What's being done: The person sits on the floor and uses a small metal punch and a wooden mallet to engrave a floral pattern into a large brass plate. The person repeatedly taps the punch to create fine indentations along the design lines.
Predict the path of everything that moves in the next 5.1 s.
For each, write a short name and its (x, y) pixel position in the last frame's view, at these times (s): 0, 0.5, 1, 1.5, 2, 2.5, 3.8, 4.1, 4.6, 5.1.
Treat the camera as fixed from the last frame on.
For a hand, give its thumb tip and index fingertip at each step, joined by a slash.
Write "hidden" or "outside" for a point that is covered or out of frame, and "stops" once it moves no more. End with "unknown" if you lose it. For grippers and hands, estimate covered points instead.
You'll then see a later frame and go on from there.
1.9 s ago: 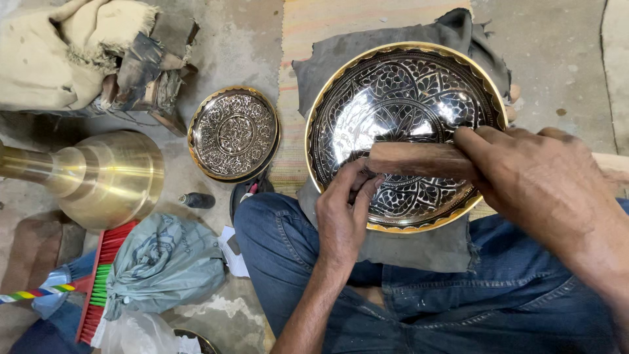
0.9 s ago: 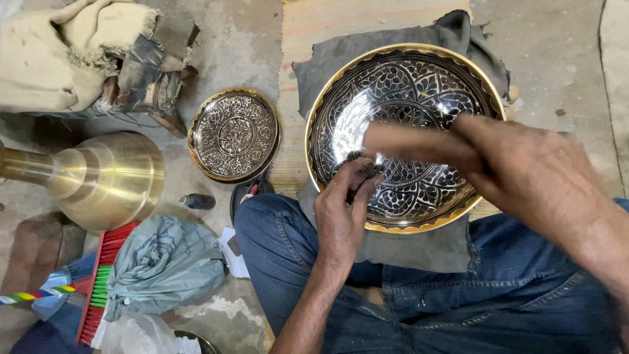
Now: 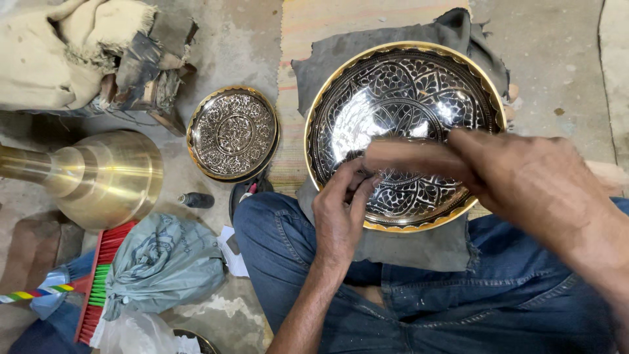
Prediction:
wooden mallet stick: (468, 163) (470, 162) (457, 144) (466, 160) (458, 154) (453, 145) (465, 171) (456, 169) (449, 161) (461, 172)
right hand: (469, 178)/(475, 157) (467, 165)/(476, 144) (457, 151)/(467, 131) (459, 169)/(461, 140) (463, 166)/(478, 147) (463, 173)/(475, 154) (461, 174)/(461, 146) (459, 183)/(461, 165) (451, 192)/(465, 164) (463, 186)/(474, 172)

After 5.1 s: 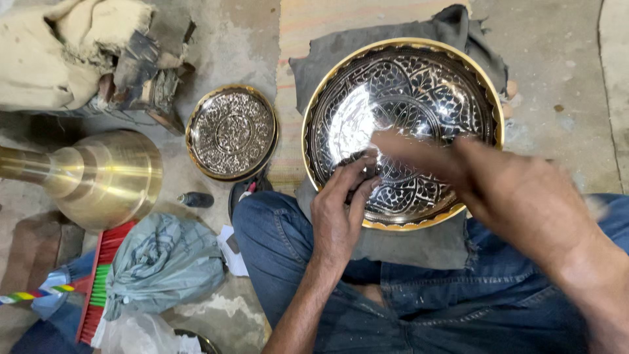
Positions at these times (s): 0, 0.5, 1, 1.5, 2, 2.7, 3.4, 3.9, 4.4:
wooden mallet stick: (460, 170) (464, 184) (464, 186) (506, 193) (513, 146) (497, 203) (468, 232) (460, 226) (480, 196)
small metal punch: (368, 171) (367, 173) (365, 175) (340, 179) (364, 181) (354, 169) (390, 185) stops
left hand: (374, 183)/(370, 160) (373, 184)/(365, 161) (370, 183)/(368, 159) (345, 188)/(334, 171) (369, 193)/(360, 174) (358, 181)/(347, 163) (390, 202)/(391, 172) stops
right hand: (462, 184)/(474, 170) (467, 194)/(473, 171) (468, 201)/(472, 176) (469, 202)/(495, 202) (484, 171)/(513, 156) (469, 215)/(496, 215) (473, 267)/(486, 221) (473, 260)/(479, 212) (490, 225)/(507, 196)

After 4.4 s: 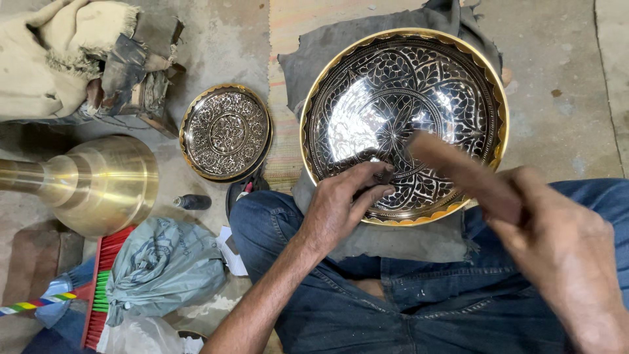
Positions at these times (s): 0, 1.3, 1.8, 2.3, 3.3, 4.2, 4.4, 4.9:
large engraved brass plate: (405, 127) (405, 127) (405, 127) (405, 127) (405, 127) (401, 129) (394, 127) (390, 128)
wooden mallet stick: (480, 185) (463, 201) (469, 195) (471, 192) (483, 199) (504, 172) (507, 137) (487, 179)
small metal punch: (385, 177) (385, 177) (388, 179) (389, 178) (392, 179) (351, 149) (361, 169) (404, 174)
left hand: (386, 192)/(385, 166) (386, 193)/(384, 164) (388, 194)/(390, 169) (388, 193)/(391, 166) (391, 194)/(394, 166) (354, 160)/(349, 138) (370, 182)/(363, 160) (407, 188)/(404, 164)
right hand: (490, 214)/(506, 183) (483, 231)/(491, 188) (480, 224)/(493, 190) (488, 228)/(505, 203) (484, 236)/(508, 211) (474, 189)/(502, 189) (481, 159)/(511, 153) (486, 211)/(504, 164)

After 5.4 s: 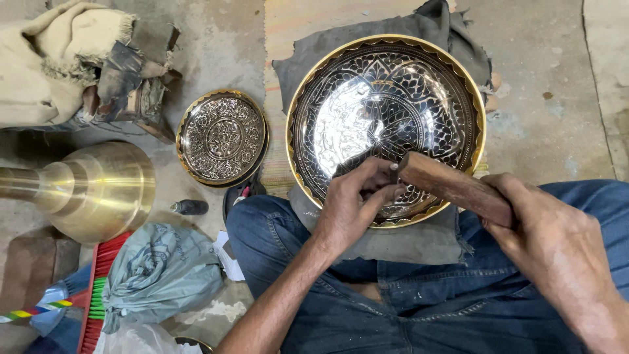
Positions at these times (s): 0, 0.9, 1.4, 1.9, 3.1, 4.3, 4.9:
wooden mallet stick: (474, 196) (506, 149) (495, 160) (482, 186) (536, 135) (471, 193) (487, 179)
right hand: (489, 222)/(490, 182) (504, 185)/(528, 168) (503, 200)/(517, 172) (495, 207)/(501, 175) (512, 168)/(548, 166) (491, 221)/(499, 192) (484, 215)/(506, 190)

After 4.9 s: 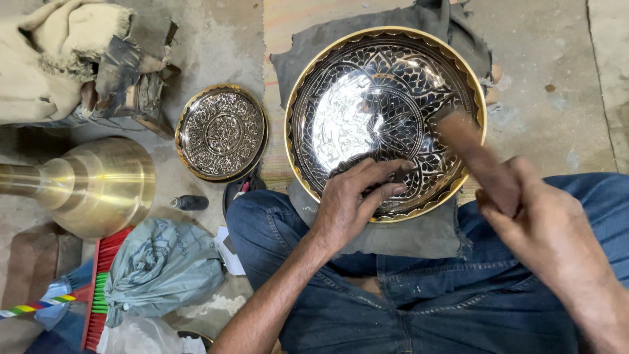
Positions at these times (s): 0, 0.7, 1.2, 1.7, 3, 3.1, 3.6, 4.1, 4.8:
wooden mallet stick: (487, 173) (470, 190) (474, 189) (527, 138) (467, 189) (475, 180) (473, 187) (468, 176) (467, 188)
small metal punch: (401, 175) (397, 178) (391, 175) (390, 172) (388, 175) (391, 175) (374, 172) (378, 175) (380, 174)
left hand: (397, 192)/(403, 169) (403, 190)/(403, 166) (390, 191)/(388, 167) (393, 188)/(391, 165) (394, 188)/(390, 161) (390, 191)/(393, 167) (379, 188)/(376, 163) (385, 189)/(378, 163) (385, 191)/(378, 167)
right hand: (485, 210)/(507, 184) (493, 221)/(505, 196) (489, 215)/(495, 182) (509, 165)/(532, 150) (489, 217)/(501, 187) (486, 210)/(504, 184) (489, 215)/(502, 185) (485, 198)/(491, 168) (488, 215)/(497, 182)

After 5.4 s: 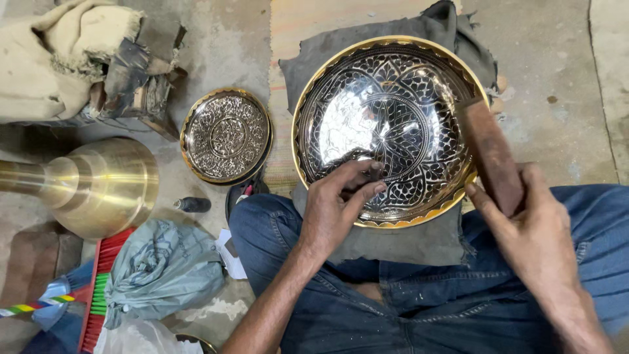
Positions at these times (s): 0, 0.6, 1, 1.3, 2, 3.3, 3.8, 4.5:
wooden mallet stick: (495, 167) (480, 165) (474, 187) (477, 189) (476, 169) (477, 176) (481, 165) (480, 178)
small metal punch: (376, 175) (388, 179) (383, 172) (389, 181) stops
left hand: (381, 188)/(376, 162) (394, 193)/(390, 171) (388, 188)/(384, 165) (393, 196)/(392, 169) stops
right hand: (473, 192)/(507, 186) (477, 196)/(494, 163) (483, 218)/(496, 179) (486, 221)/(496, 181) (488, 203)/(498, 172) (487, 209)/(493, 175) (484, 203)/(495, 171) (489, 212)/(497, 177)

